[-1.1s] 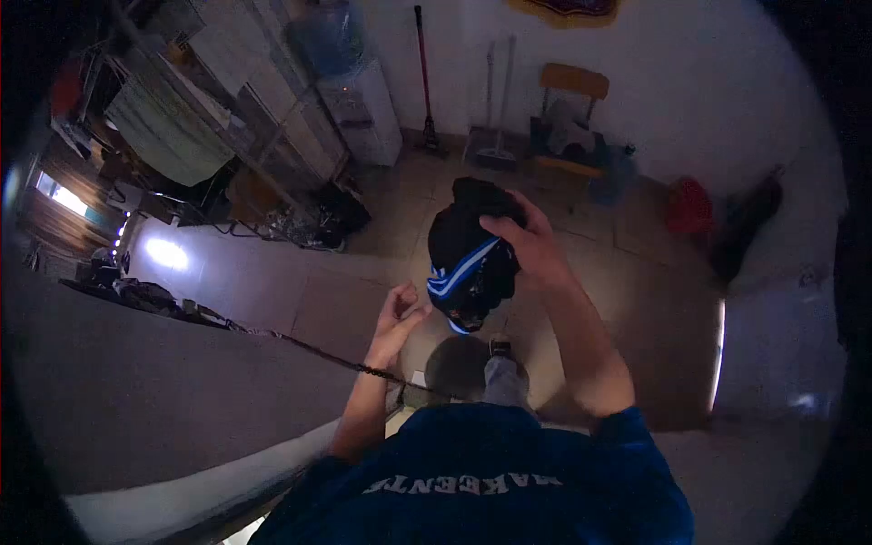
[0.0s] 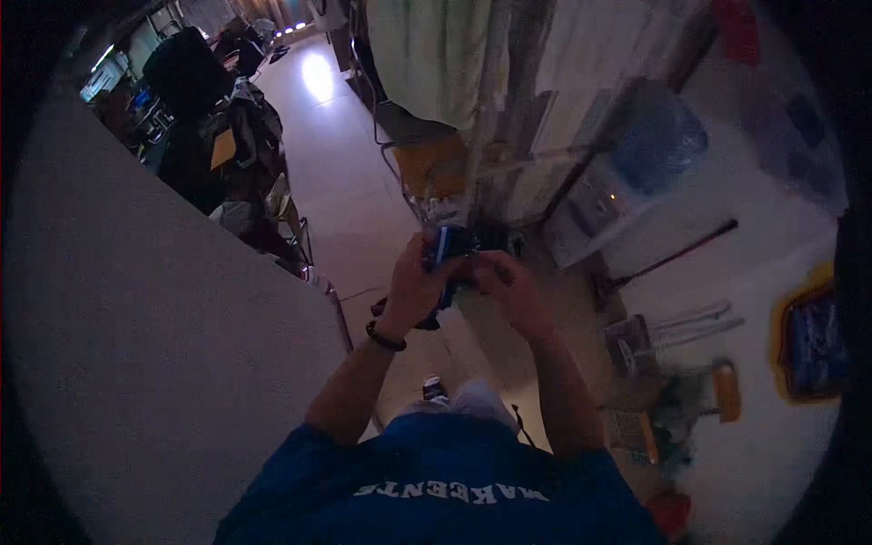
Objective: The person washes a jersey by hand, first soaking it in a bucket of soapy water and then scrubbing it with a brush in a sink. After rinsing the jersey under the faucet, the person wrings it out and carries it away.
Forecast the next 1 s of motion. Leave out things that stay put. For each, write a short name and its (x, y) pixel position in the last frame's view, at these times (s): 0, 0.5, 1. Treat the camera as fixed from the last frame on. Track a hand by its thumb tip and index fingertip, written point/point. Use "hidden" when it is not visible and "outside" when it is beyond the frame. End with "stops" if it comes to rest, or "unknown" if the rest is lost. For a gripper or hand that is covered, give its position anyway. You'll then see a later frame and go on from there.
black jersey with blue and white trim: (447, 267) (341, 130) (292, 87)
left hand: (456, 257)/(445, 242) (336, 122)/(325, 121) (291, 69)/(287, 74)
right hand: (477, 273)/(473, 260) (340, 110)/(340, 118) (291, 64)/(294, 72)

